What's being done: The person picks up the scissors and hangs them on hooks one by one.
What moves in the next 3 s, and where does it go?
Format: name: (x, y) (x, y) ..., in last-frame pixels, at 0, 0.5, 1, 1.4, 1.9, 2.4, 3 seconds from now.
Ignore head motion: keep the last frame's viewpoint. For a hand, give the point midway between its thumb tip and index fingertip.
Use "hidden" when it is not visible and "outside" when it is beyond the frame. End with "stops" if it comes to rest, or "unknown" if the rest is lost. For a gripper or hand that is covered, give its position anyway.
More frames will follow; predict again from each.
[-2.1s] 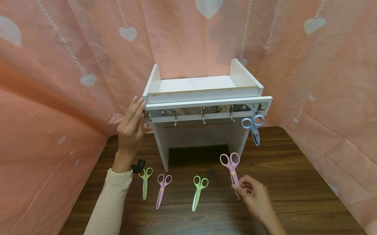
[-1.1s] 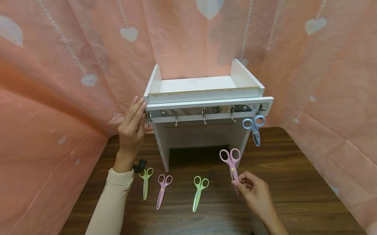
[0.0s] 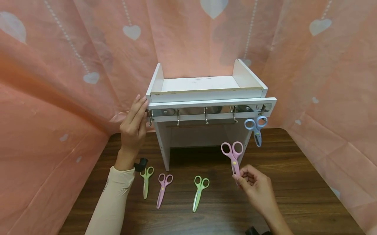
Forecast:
pink scissors: (234, 163) (235, 160) (235, 156) (235, 155) (235, 151) (234, 147) (234, 143)
right hand: (239, 177) (240, 174) (240, 171) (240, 169) (240, 166) (240, 162) (240, 157)

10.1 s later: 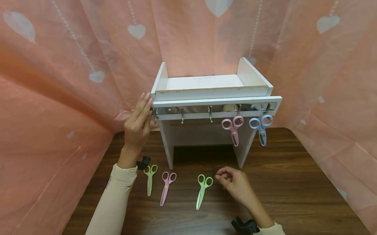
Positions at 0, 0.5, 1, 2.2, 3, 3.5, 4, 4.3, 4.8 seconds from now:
right hand: (219, 177) (217, 183) (213, 187) (208, 197) (206, 199) (205, 199) (204, 202) stops

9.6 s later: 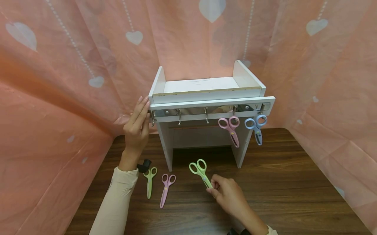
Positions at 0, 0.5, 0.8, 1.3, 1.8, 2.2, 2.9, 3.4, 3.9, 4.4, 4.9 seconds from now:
light green scissors: (203, 176) (205, 173) (205, 171) (205, 168) (205, 165) (206, 161) (207, 157) (208, 155) (209, 152) (210, 147) (209, 145)
right hand: (213, 191) (213, 187) (213, 185) (213, 182) (212, 179) (214, 175) (215, 171) (216, 169) (217, 165) (218, 161) (217, 158)

